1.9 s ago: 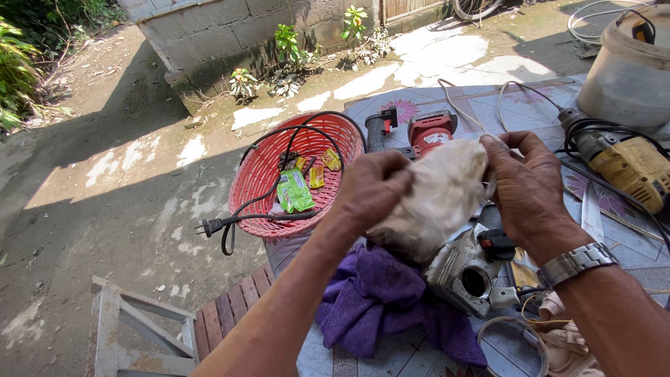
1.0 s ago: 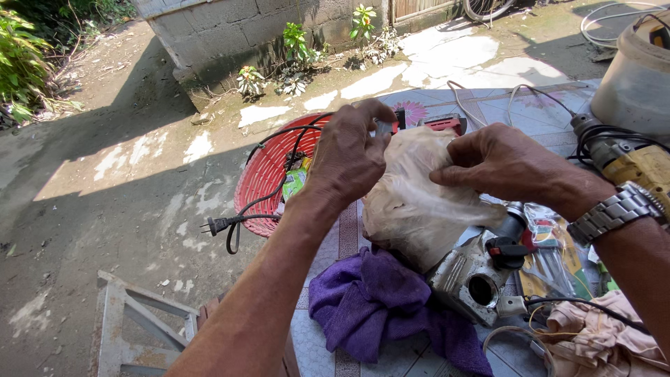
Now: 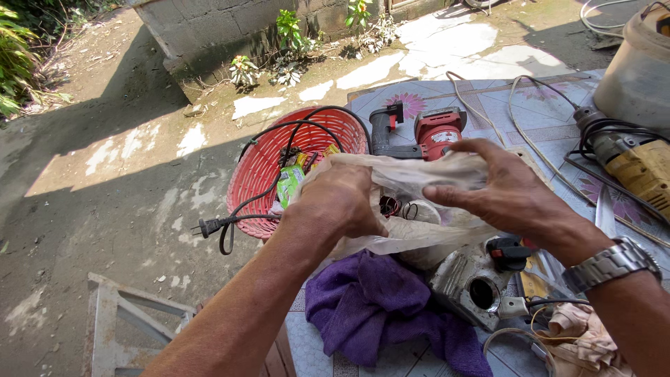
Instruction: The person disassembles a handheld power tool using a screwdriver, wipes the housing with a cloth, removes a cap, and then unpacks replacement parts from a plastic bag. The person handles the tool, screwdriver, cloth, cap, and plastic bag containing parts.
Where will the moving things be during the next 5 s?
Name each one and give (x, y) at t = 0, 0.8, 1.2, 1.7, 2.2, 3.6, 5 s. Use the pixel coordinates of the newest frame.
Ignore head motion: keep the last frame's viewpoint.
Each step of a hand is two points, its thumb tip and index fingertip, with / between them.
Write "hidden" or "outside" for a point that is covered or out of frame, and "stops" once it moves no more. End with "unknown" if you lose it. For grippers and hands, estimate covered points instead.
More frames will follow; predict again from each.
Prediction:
translucent plastic bag: (403, 209) (402, 198) (389, 197) (403, 229) (376, 242) (378, 265) (378, 265)
red cylindrical part with black tip: hidden hidden hidden hidden hidden (459, 137) (421, 181)
silver cylindrical metal housing: (421, 214) (421, 214) (421, 214) (421, 214) (393, 227) (541, 114) (473, 186)
left hand: (380, 236)/(363, 188) (389, 215)/(388, 209) (389, 216)/(386, 212) (399, 220)/(394, 220) (394, 207)/(388, 209) (411, 103)/(420, 144) (413, 172)/(423, 169)
right hand: (440, 190)/(457, 162) (453, 147)/(460, 135) (433, 196)/(418, 183) (425, 288)/(430, 291) (404, 256)/(407, 223) (578, 67)/(526, 80) (459, 183)/(490, 206)

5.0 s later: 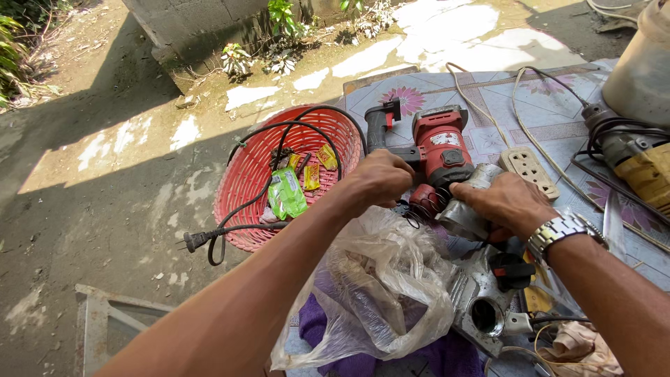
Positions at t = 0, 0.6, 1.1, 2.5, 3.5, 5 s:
translucent plastic bag: (372, 288) (372, 288) (369, 280) (395, 304) (402, 306) (364, 282)
small brown ring: hidden hidden hidden (419, 306) (441, 329) hidden
left hand: (404, 182)/(415, 177) (307, 260)/(325, 275) (332, 253)/(343, 239) (389, 313)/(393, 239) (399, 224)/(387, 215) (361, 257)/(356, 244)
right hand: (454, 190)/(487, 214) (400, 216)/(438, 196) (415, 212)/(411, 210) (444, 213)/(436, 215) (444, 213)/(427, 212) (394, 207)/(382, 207)

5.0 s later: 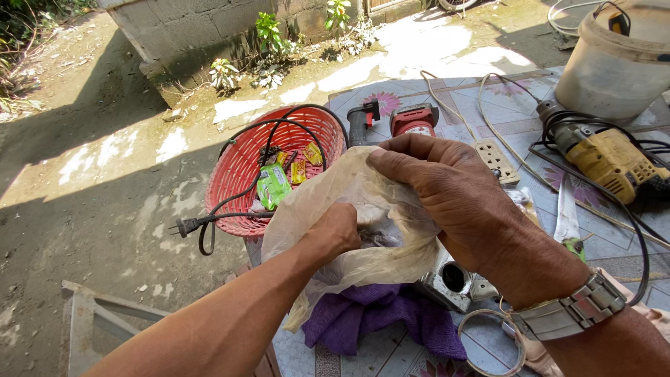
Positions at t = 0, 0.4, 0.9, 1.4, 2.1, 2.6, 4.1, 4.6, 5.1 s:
translucent plastic bag: (356, 225) (360, 223) (363, 233) (364, 234) (358, 230) (358, 231) (342, 312) (425, 181) (519, 148)
small dark screws: hidden hidden hidden (379, 218) hidden hidden (399, 217) stops
left hand: (353, 241)/(348, 231) (342, 227)/(351, 224) (336, 215)/(337, 194) (381, 222)/(380, 227) (393, 255)/(390, 252) (385, 256)/(385, 255) (342, 186)/(344, 189) (328, 130)/(327, 137) (369, 175)/(377, 175)
right hand: (379, 157)/(370, 161) (395, 148)/(386, 153) (407, 145)/(397, 149) (404, 141)/(393, 145) (384, 157)/(377, 163) (391, 160)/(384, 164) (375, 276)/(378, 259) (482, 188)/(458, 186) (567, 184)/(544, 176)

